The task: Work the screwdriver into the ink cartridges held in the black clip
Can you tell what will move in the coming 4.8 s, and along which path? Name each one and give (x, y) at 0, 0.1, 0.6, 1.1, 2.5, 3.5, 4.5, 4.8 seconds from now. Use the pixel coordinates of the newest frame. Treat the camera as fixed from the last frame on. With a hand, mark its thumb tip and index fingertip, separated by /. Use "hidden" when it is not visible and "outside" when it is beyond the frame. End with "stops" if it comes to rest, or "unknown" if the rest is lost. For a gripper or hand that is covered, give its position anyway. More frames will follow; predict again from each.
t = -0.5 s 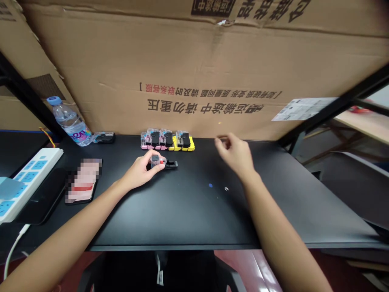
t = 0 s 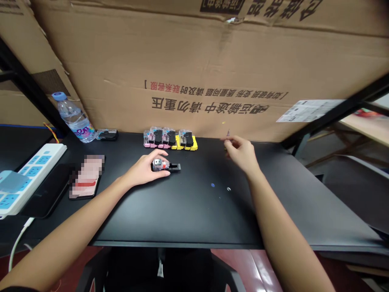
purple-handled screwdriver: (227, 138) (219, 136) (192, 156) (191, 160) (188, 160) (189, 162) (190, 164) (190, 166)
black cartridge clip: (173, 168) (173, 169) (175, 175) (174, 180) (174, 172) (174, 182) stops
left hand: (169, 173)/(167, 157) (172, 175)/(170, 159) (172, 180)/(170, 171) (169, 182)/(169, 172) (169, 177)/(171, 165) (169, 185)/(173, 173) stops
right hand: (223, 142)/(218, 141) (219, 136)/(214, 136) (192, 152)/(189, 153) (188, 159)/(189, 158) (184, 160)/(180, 160) (186, 162)/(180, 164) (186, 165)/(181, 169) (186, 167)/(180, 168)

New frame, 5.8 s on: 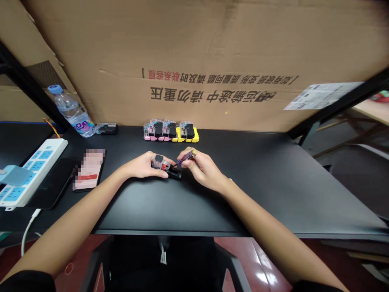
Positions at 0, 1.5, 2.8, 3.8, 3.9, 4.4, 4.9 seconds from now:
purple-handled screwdriver: (185, 157) (186, 153) (185, 154) (195, 151) (192, 151) (191, 155) (191, 157)
black cartridge clip: (174, 174) (176, 172) (177, 173) (175, 166) stops
left hand: (169, 177)/(175, 166) (171, 176)/(176, 163) (171, 178)/(177, 166) (171, 170)/(175, 154) (171, 169)/(174, 155) (170, 170)/(175, 162) (173, 173)/(174, 162)
right hand: (183, 159)/(180, 163) (186, 153)/(181, 155) (178, 156)/(178, 156) (192, 151)/(188, 151) (189, 151)/(185, 152) (185, 155)/(183, 156) (185, 159)/(183, 160)

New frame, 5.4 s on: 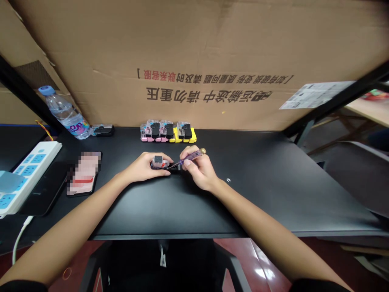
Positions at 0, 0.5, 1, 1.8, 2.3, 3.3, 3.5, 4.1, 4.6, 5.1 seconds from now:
purple-handled screwdriver: (189, 157) (186, 156) (188, 153) (190, 154) (185, 154) (185, 153) (182, 162) (186, 167) (192, 170) (195, 166)
clear ink cartridge with red valve: (159, 163) (160, 161) (158, 158) (152, 151) (144, 144) (161, 150) (165, 154) (165, 158) (170, 165) (165, 157)
black cartridge clip: (174, 167) (174, 167) (172, 160) (169, 151) (162, 143) (174, 156) (177, 164) (175, 168) (177, 171) (177, 165)
left hand: (171, 174)/(173, 164) (170, 172)/(171, 162) (169, 167)/(169, 156) (165, 154)/(163, 149) (160, 145)/(153, 139) (168, 161)/(165, 147) (170, 166)/(169, 153) (168, 168)/(166, 161) (172, 174)/(172, 166) (169, 164)/(166, 158)
right hand: (185, 159)/(181, 160) (180, 159)/(174, 161) (179, 157)/(178, 157) (182, 155)/(183, 162) (179, 156)/(180, 160) (182, 153)/(179, 153) (172, 168)/(173, 163) (173, 169)/(174, 166) (178, 169)/(179, 174) (181, 164)/(185, 170)

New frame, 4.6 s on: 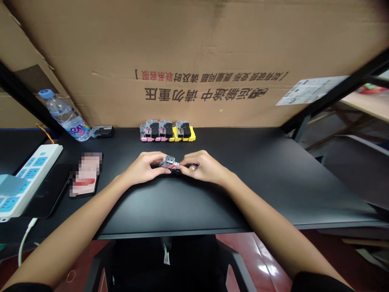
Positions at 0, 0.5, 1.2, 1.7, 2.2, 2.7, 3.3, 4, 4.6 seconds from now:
purple-handled screwdriver: (191, 168) (194, 164) (217, 136) (188, 148) (186, 146) (192, 144) (190, 145) (187, 169) (191, 162)
clear ink cartridge with red valve: (170, 163) (164, 155) (144, 140) (125, 137) (134, 144) (127, 137) (138, 135) stops
black cartridge clip: (177, 169) (177, 163) (207, 140) (207, 136) stops
clear ink cartridge in black clip: (183, 129) (183, 129) (183, 129) (183, 129) (181, 129) (183, 119) (182, 120) (163, 152) (164, 159)
left hand: (172, 172)/(172, 164) (169, 162)/(166, 157) (148, 139)/(141, 127) (125, 137)/(122, 138) (133, 141)/(132, 143) (129, 144)/(129, 137) (144, 147)/(140, 133) (164, 156)/(168, 150) (163, 155)/(156, 156)
right hand: (178, 167)/(179, 173) (181, 162)/(185, 168) (212, 132)/(212, 140) (187, 148)/(184, 140) (191, 146)/(186, 138) (192, 144)/(187, 132) (190, 146)/(184, 134) (181, 160)/(172, 159) (175, 158)/(173, 153)

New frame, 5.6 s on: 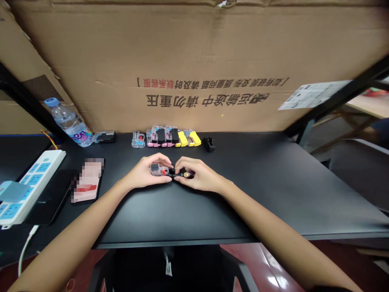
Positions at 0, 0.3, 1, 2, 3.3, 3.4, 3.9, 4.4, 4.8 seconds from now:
purple-handled screwdriver: (187, 174) (204, 159) (193, 160) (193, 168) (191, 163) (191, 161) (191, 157) (190, 163) (190, 159)
left hand: (170, 180)/(170, 166) (173, 184)/(172, 172) (173, 184)/(173, 172) (173, 187)/(174, 175) (172, 182)/(176, 169) stops
right hand: (176, 179)/(175, 175) (196, 154)/(186, 153) (190, 152)/(185, 163) (187, 171)/(185, 173) (184, 163)/(182, 167) (185, 160)/(183, 167) (181, 160)/(182, 166) (179, 164)/(182, 171) (181, 161)/(178, 166)

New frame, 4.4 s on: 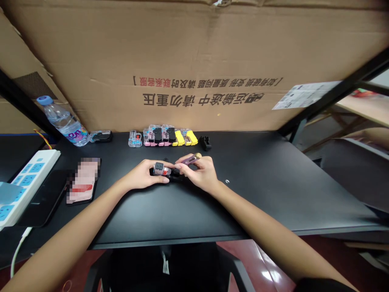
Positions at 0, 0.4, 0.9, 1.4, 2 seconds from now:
purple-handled screwdriver: (187, 161) (187, 158) (186, 159) (193, 155) (189, 159)
right hand: (176, 163)/(179, 170) (178, 159)/(175, 165) (175, 164)/(175, 165) (182, 155)/(180, 159) (180, 159)/(178, 168)

